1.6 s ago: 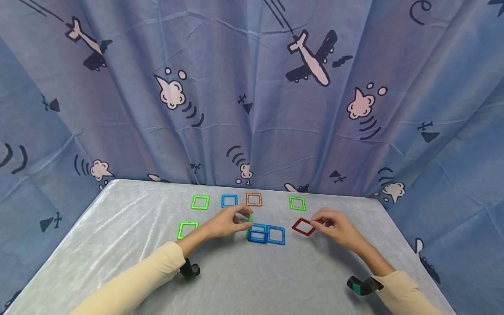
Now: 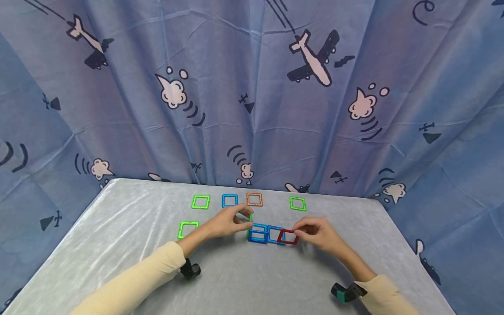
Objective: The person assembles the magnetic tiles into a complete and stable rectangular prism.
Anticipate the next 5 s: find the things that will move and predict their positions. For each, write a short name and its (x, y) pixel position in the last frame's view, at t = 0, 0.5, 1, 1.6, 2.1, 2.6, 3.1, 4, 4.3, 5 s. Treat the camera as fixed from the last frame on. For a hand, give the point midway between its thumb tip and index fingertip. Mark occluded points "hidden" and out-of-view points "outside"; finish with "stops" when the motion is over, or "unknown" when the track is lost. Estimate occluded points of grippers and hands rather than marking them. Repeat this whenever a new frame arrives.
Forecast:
red and green square magnetic tile: (288, 236) (281, 240) (278, 239) (276, 239) (276, 239) (277, 240) (277, 240) (277, 242) (274, 245) (258, 252)
left hand: (262, 218) (262, 218) (262, 218) (262, 218) (262, 218) (262, 217) (260, 217) (259, 233) (257, 231) (259, 227)
right hand: (302, 231) (295, 235) (292, 235) (291, 236) (291, 236) (294, 231) (297, 229) (293, 234) (292, 237) (288, 256)

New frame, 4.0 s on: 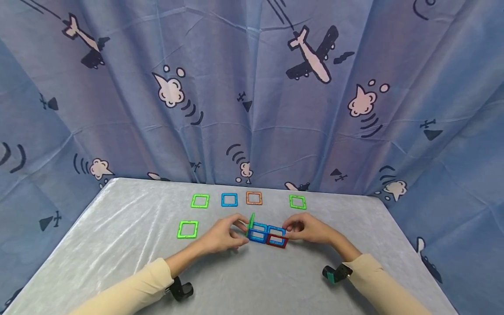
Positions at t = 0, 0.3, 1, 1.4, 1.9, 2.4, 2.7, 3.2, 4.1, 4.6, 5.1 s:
red and green square magnetic tile: (276, 241) (273, 243) (257, 251) (246, 249) (242, 248) (244, 241) (242, 241) (240, 241) (243, 237) stops
blue and green magnetic tile assembly: (265, 233) (264, 234) (260, 239) (256, 239) stops
left hand: (258, 232) (256, 230) (258, 226) (260, 221) (259, 223) (256, 236) (254, 234) (256, 228) (257, 233) (249, 242) (250, 240)
right hand: (292, 232) (292, 236) (287, 255) (277, 263) (276, 255) (284, 229) (276, 225) (275, 224) (277, 223) (280, 228) (283, 231)

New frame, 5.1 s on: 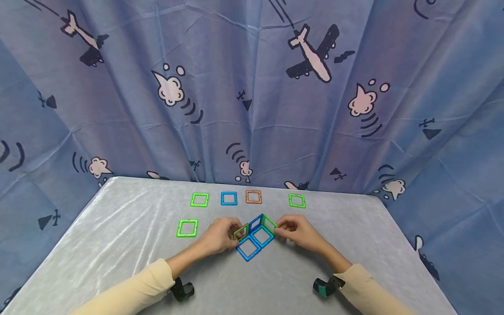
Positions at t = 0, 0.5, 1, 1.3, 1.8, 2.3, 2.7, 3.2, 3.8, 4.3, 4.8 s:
red and green square magnetic tile: (241, 232) (242, 230) (248, 225) (251, 220) stops
blue and green magnetic tile assembly: (255, 237) (256, 236) (261, 233) (263, 230) stops
left hand: (250, 239) (250, 235) (254, 227) (255, 222) (256, 218) (254, 217) (241, 224) (214, 225) (195, 230) (194, 234) (193, 234)
right hand: (283, 230) (284, 231) (289, 234) stops

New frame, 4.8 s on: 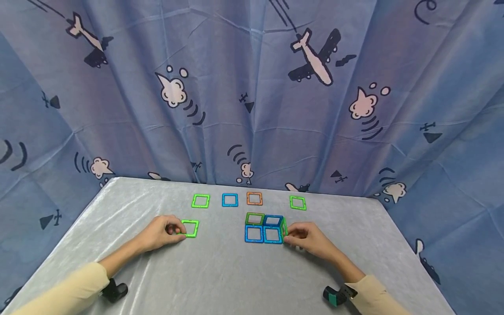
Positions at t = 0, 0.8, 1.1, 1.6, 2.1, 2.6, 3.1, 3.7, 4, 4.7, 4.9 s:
green square magnetic tile: (189, 228) (189, 223) (187, 223) (194, 222) (208, 224) (226, 231) (248, 236) (264, 240) (269, 241) (275, 240) (275, 239)
left hand: (195, 235) (195, 222) (194, 218) (200, 216) (215, 220) (233, 227) (256, 231) (273, 235) (278, 236) (284, 236) (284, 236)

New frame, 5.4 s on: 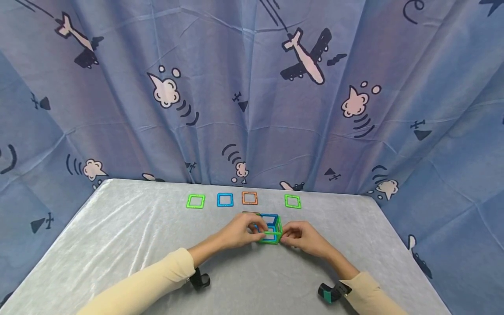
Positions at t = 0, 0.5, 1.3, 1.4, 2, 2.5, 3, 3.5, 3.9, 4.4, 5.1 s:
left hand: (275, 234) (274, 235) (274, 235) (274, 235) (261, 231) (218, 228) (188, 224) (197, 210) (205, 205) stops

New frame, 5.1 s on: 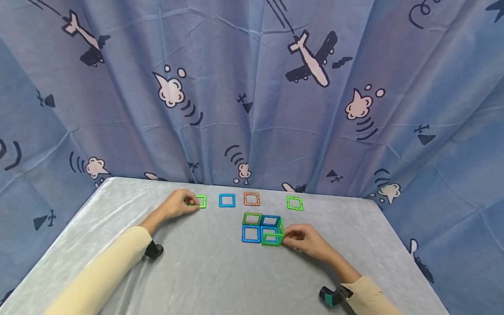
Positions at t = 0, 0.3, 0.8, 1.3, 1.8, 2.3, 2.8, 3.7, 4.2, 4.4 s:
green square magnetic tile: (198, 202) (198, 201) (195, 203) (195, 208) (207, 217) (214, 226) (224, 234) (241, 239) (247, 241) (249, 243)
left hand: (208, 207) (208, 203) (202, 198) (204, 204) (215, 212) (223, 220) (235, 228) (251, 233) (257, 235) (260, 236)

